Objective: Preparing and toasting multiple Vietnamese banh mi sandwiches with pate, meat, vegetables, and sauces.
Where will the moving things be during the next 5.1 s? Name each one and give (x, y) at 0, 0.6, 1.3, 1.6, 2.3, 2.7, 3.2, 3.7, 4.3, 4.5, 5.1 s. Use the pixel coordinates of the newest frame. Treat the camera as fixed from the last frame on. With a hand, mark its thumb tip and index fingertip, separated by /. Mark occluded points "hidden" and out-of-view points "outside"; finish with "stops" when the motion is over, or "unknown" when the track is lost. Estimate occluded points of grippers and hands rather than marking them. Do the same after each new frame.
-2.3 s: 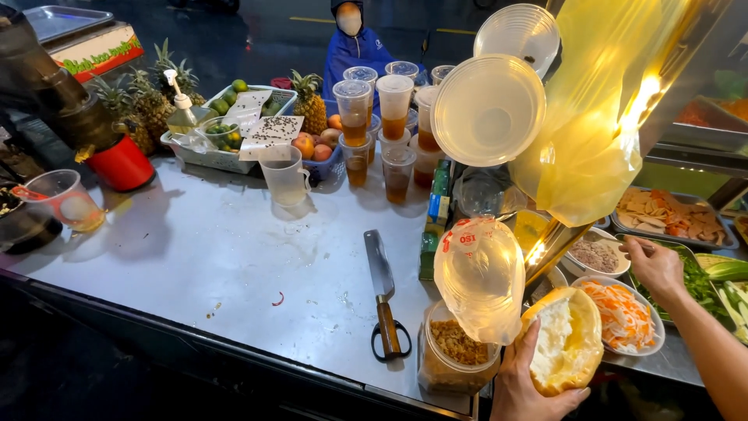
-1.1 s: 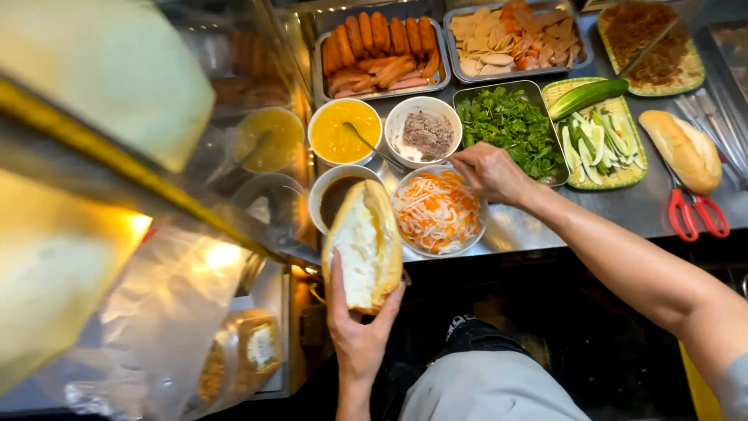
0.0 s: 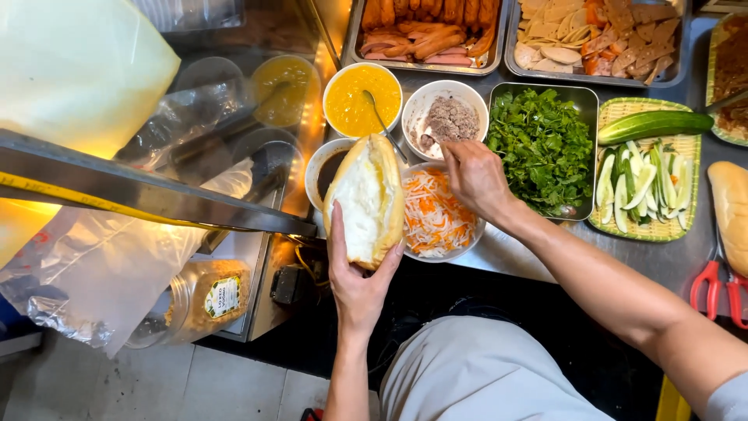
split baguette sandwich: (366, 201) (387, 170) (366, 166) (372, 177) (334, 160) (357, 176) (351, 184) (348, 181) (319, 166) (311, 163) (332, 184)
long metal pate spoon: (435, 143) (422, 156) (439, 178) (460, 139) (404, 243) (447, 153) (424, 185) (422, 132) (399, 215) (399, 245) (436, 130)
left hand: (399, 245)/(335, 201) (416, 212)/(350, 160) (403, 223)/(331, 165) (404, 232)/(329, 175) (381, 215)/(293, 170) (391, 238)/(317, 184) (383, 241)/(307, 187) (384, 235)/(307, 185) (372, 211)/(275, 178) (364, 212)/(266, 177) (376, 233)/(282, 202)
right hand: (449, 153)/(447, 148) (473, 171)/(459, 160) (489, 165)/(473, 160) (495, 137)/(484, 138) (461, 267)/(444, 255) (492, 147)/(478, 146) (475, 149)/(464, 148) (472, 150)/(461, 146) (444, 245)/(431, 233) (462, 267)/(443, 256) (482, 116)/(472, 117)

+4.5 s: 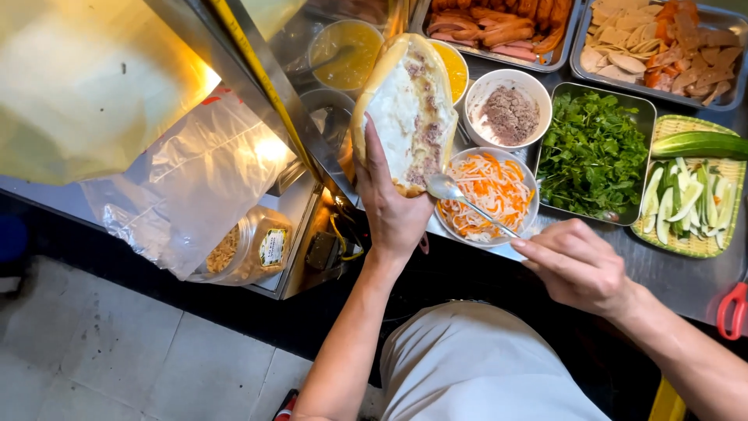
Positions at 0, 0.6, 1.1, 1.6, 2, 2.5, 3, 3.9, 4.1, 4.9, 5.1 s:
split baguette sandwich: (406, 113) (425, 138) (451, 152) (689, 226) outside outside outside outside outside outside outside
long metal pate spoon: (479, 212) (547, 94) (580, 103) (604, 110) stops
left hand: (443, 176)/(364, 118) (452, 198)/(379, 145) (460, 227)/(397, 158) (663, 288)/(640, 203) outside outside outside outside outside outside outside
right hand: (538, 243)/(527, 228) (608, 82)/(588, 85) (537, 130)/(536, 120) outside outside outside outside outside outside outside outside

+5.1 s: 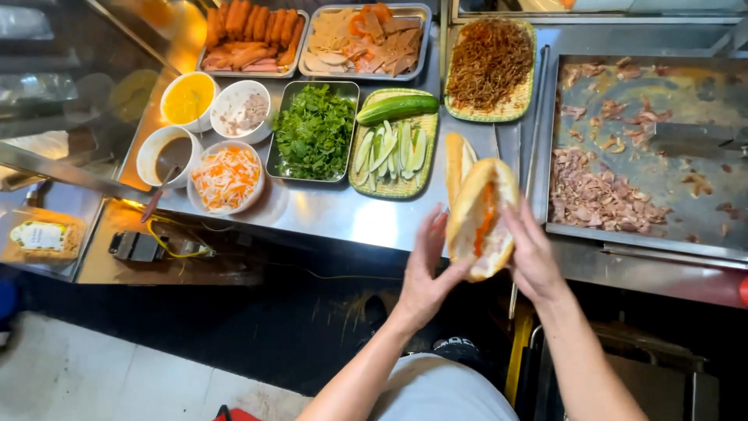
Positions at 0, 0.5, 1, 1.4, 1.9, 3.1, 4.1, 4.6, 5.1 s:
split baguette sandwich: (483, 219) (295, 247) (313, 240) (431, 231) (499, 206) (489, 194) (507, 181) (523, 186) (538, 196)
metal tongs: (506, 146) (495, 171) (598, 222) (603, 250) (589, 230) (584, 244) (532, 242) (580, 252) (628, 255)
portion of chopped meat: hidden hidden hidden hidden (569, 182) (492, 184) (508, 170) (524, 175) (540, 190)
left hand: (478, 269)/(456, 211) (272, 249)/(296, 238) (292, 238)/(313, 229) (407, 225)/(426, 219) (483, 198)/(497, 198) (461, 180)/(487, 180) (471, 172)/(503, 168) (484, 177)/(514, 170) (500, 185)/(525, 177)
right hand: (506, 212)/(503, 185) (476, 196)/(485, 190) (594, 243)/(610, 249) (617, 272)/(622, 269) (584, 254)/(603, 235) (577, 267)/(599, 252) (538, 275)/(558, 247) (587, 285)/(605, 261) (636, 288)/(663, 264)

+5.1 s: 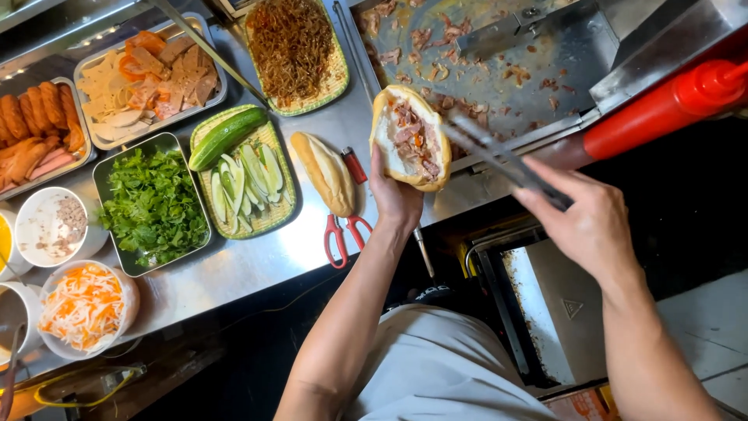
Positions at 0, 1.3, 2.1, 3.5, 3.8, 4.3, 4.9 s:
split baguette sandwich: (410, 138) outside (1, 271) outside outside outside outside
metal tongs: (505, 160) (22, 154) outside (35, 130) (28, 139) (42, 135) outside
portion of chopped meat: (409, 131) outside (8, 270) outside outside outside (1, 261)
pink sausage strip: hidden hidden hidden hidden hidden (12, 140) outside
left hand: (371, 148)/(391, 124) outside outside outside outside outside outside
right hand: (523, 190)/(534, 156) (17, 155)/(3, 146) outside (40, 138)/(34, 115) (39, 150)/(26, 128) (62, 150)/(48, 127) (1, 190)/(5, 169)

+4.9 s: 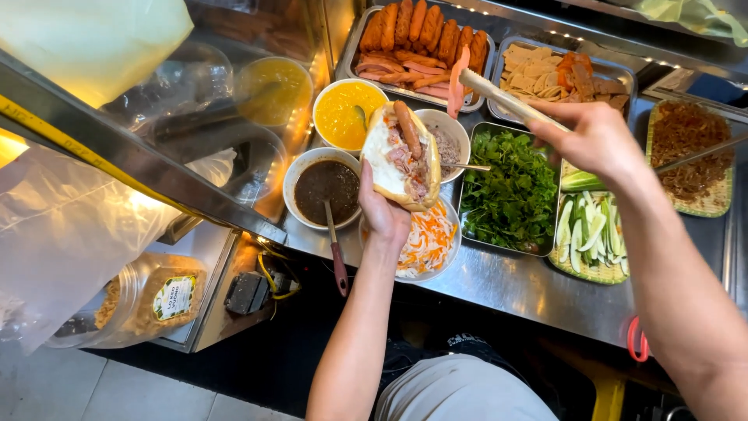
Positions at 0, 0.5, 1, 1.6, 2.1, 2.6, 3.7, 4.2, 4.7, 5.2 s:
split baguette sandwich: (402, 156) (437, 152) (413, 167) (502, 216) (656, 325) outside outside (375, 379) (194, 371) (204, 328)
metal tongs: (512, 103) (518, 183) (501, 86) (553, 235) (727, 381) outside (699, 320) stops
portion of chopped meat: (403, 158) (431, 145) (404, 161) (498, 211) (653, 317) outside hidden (362, 381) (173, 363) (189, 321)
orange-brown sausage strip: (408, 129) (440, 117) (414, 139) (524, 190) (700, 317) outside outside (360, 339) (172, 334) (192, 290)
pink sausage strip: (457, 82) (452, 169) (424, 185) (505, 247) (647, 347) outside hidden (398, 398) (213, 394) (221, 351)
sauce ladle with maroon handle: (334, 243) (334, 243) (334, 243) (334, 243) (334, 243) (334, 243) (334, 243) (334, 243) (275, 221) (296, 180)
left hand: (364, 162)/(386, 139) (410, 158)/(430, 136) (415, 183)/(394, 156) (464, 215)/(501, 212) (637, 297)/(653, 299) outside outside/(707, 284) outside/(369, 349) outside/(181, 339) (183, 398)/(198, 297)
right hand: (532, 129)/(530, 111) (551, 208)/(543, 182) (518, 113)/(523, 91) (599, 270)/(587, 224) outside outside (741, 393)/outside (443, 305)/(430, 272) (266, 257)/(267, 239) (316, 194)/(319, 180)

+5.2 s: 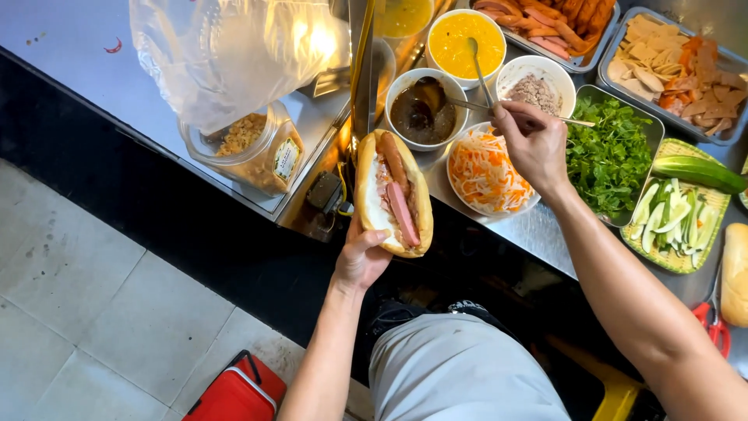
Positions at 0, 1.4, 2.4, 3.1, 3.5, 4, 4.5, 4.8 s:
split baguette sandwich: (394, 193) (451, 140) (555, 184) outside outside outside hidden hidden
portion of chopped meat: (383, 185) (439, 134) hidden hidden hidden hidden hidden hidden
orange-brown sausage strip: (394, 160) (457, 111) (559, 153) outside outside hidden hidden hidden
pink sausage strip: (402, 214) (464, 153) (564, 216) hidden hidden hidden hidden hidden
sauce ladle with maroon handle: (467, 105) (562, 132) (501, 128) hidden hidden hidden hidden hidden
left hand: (381, 235)/(379, 175) (428, 185)/(439, 123) (543, 186)/(551, 173) outside outside outside outside outside
right hand: (497, 113)/(496, 105) (647, 171)/(640, 161) (588, 222)/(596, 194) outside outside outside outside outside

